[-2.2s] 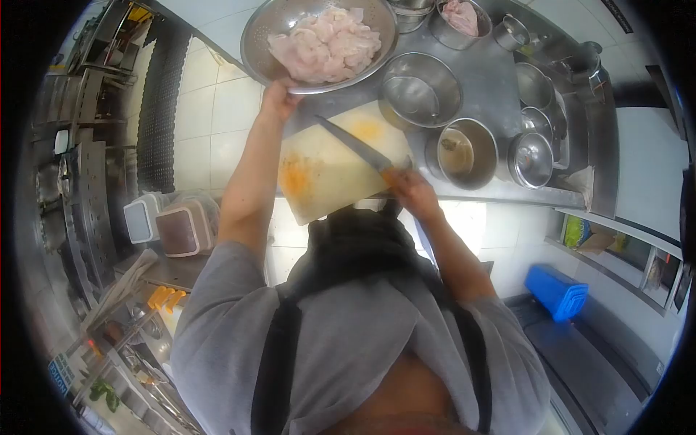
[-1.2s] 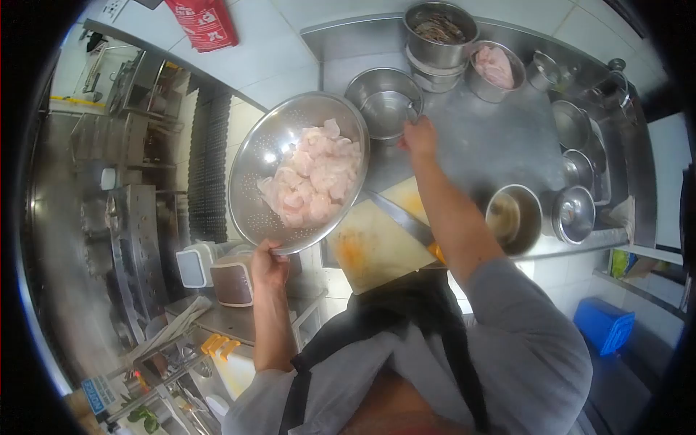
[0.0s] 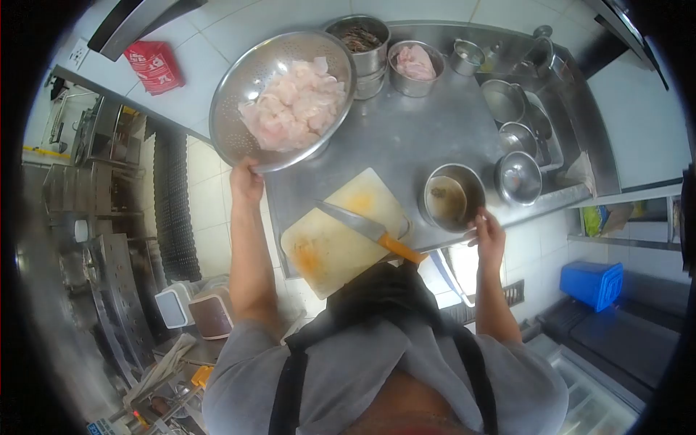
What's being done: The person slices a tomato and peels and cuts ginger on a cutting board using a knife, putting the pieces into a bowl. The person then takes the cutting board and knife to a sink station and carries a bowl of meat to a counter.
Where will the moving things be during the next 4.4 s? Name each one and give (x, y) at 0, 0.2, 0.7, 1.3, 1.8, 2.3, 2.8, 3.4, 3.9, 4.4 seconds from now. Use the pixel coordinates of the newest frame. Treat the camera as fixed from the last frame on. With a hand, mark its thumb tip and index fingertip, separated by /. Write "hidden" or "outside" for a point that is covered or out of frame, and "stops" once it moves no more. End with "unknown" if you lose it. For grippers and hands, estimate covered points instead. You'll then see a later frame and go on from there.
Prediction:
steel colander of pale meat slices: (283, 102) (285, 111) (282, 115) hidden hidden (286, 97) (291, 83) stops
steel pot with brown residue: (452, 197) (452, 197) (458, 192) (458, 192) (458, 192) (458, 192) (458, 192) (458, 192) (451, 187) (371, 186)
steel bowl of pink meat: (415, 67) (415, 67) (415, 67) (419, 58) (433, 62) stops
stacked steel pots with shrimp: (360, 54) (360, 54) (360, 54) (360, 54) (366, 57) (405, 77) (397, 75) (400, 82) stops
left hand: (254, 160)/(251, 155) (255, 170)/(254, 161) (238, 192)/(262, 177) unknown
right hand: (479, 217)/(479, 209) (481, 215)/(480, 207) (381, 121)/(385, 114) (400, 76)/(403, 79) (386, 83)/(386, 88) (426, 113)/(425, 117) (418, 117)/(415, 120) (532, 214)/(527, 214) (502, 224)/(504, 215) (466, 207)/(464, 192)

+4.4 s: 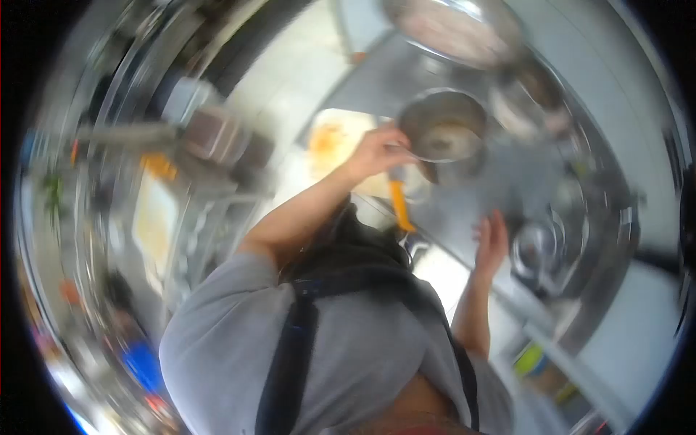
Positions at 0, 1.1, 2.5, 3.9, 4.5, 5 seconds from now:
steel pot with brown residue: (442, 129) (198, 128) (267, 127) (201, 129) (200, 122) (242, 140)
left hand: (411, 158)/(407, 146) (193, 149)/(201, 140) (260, 162)/(244, 153) (197, 149)/(206, 142) (195, 139)/(204, 135) (240, 177)/(223, 172)
right hand: (485, 222)/(492, 212) (254, 95)/(265, 87) (375, 211)/(384, 193) (264, 130)/(271, 122) (278, 143)/(282, 130) (361, 206)/(364, 185)

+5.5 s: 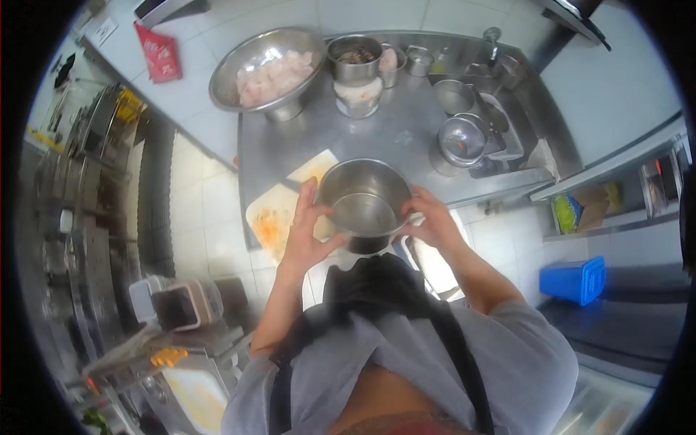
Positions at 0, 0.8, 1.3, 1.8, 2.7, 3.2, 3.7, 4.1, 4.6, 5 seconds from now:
steel pot with brown residue: (364, 202) (399, 32) (443, 33) (506, 104) (495, 110) (503, 108) (505, 109) (496, 93) (432, 68) (429, 95)
steel bowl of pink meat: (390, 63) (390, 63) (390, 63) (396, 59) (411, 79) (410, 81) (410, 81) (407, 85) (316, 154) (260, 264)
stacked steel pots with shrimp: (356, 73) (356, 73) (356, 73) (356, 73) (356, 73) (356, 73) (354, 55) stops
left hand: (346, 234)/(332, 215) (304, 267)/(299, 265) (365, 151)/(361, 142) (415, 83)/(407, 73) (413, 92)/(416, 81) (365, 107)/(364, 109) (372, 83)/(369, 88) (390, 92)/(386, 93) (292, 189)/(289, 188) (258, 307)/(261, 310)
right hand: (396, 233)/(403, 213) (399, 47)/(409, 42) (447, 49)/(457, 47) (519, 133)/(524, 129) (509, 140)/(515, 136) (516, 136)/(522, 133) (516, 138)/(523, 136) (511, 121)/(517, 117) (436, 79)/(442, 72) (453, 102)/(453, 91)

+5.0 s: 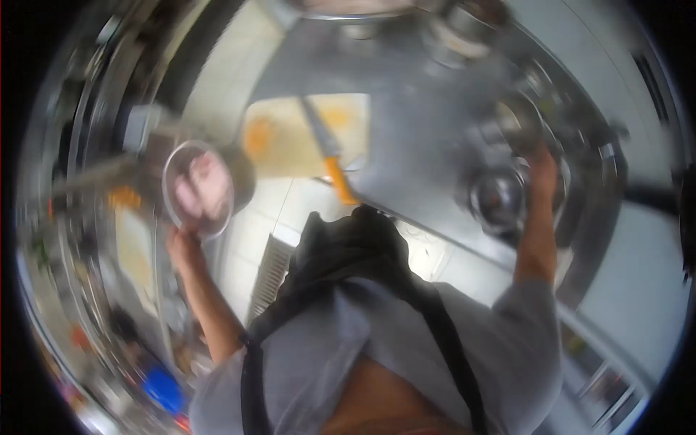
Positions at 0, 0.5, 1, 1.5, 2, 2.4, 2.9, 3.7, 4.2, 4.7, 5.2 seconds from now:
steel pot with brown residue: (509, 126) (444, 165) hidden hidden hidden hidden hidden hidden hidden hidden hidden
steel bowl of pink meat: (204, 188) (198, 285) (212, 344) (243, 367) (272, 404) (270, 414) (261, 425) outside outside outside outside
small stained white cutting board: (306, 135) (284, 145) (262, 137) hidden hidden hidden hidden hidden hidden hidden hidden
left hand: (188, 223)/(189, 227) (200, 310)/(200, 310) (224, 362)/(226, 360) (257, 372)/(259, 372) (281, 406)/(283, 405) (276, 417)/(278, 416) (266, 427)/(268, 425) outside outside outside outside
right hand: (526, 153)/(537, 143) (274, 192)/(274, 183) (252, 164)/(258, 156) (180, 291)/(178, 290) (213, 327)/(211, 322) (200, 347)/(199, 344) (212, 401)/(211, 400) (213, 426)/(213, 425) (216, 413)/(216, 412) (232, 432)/(233, 431) (243, 428)/(242, 427)

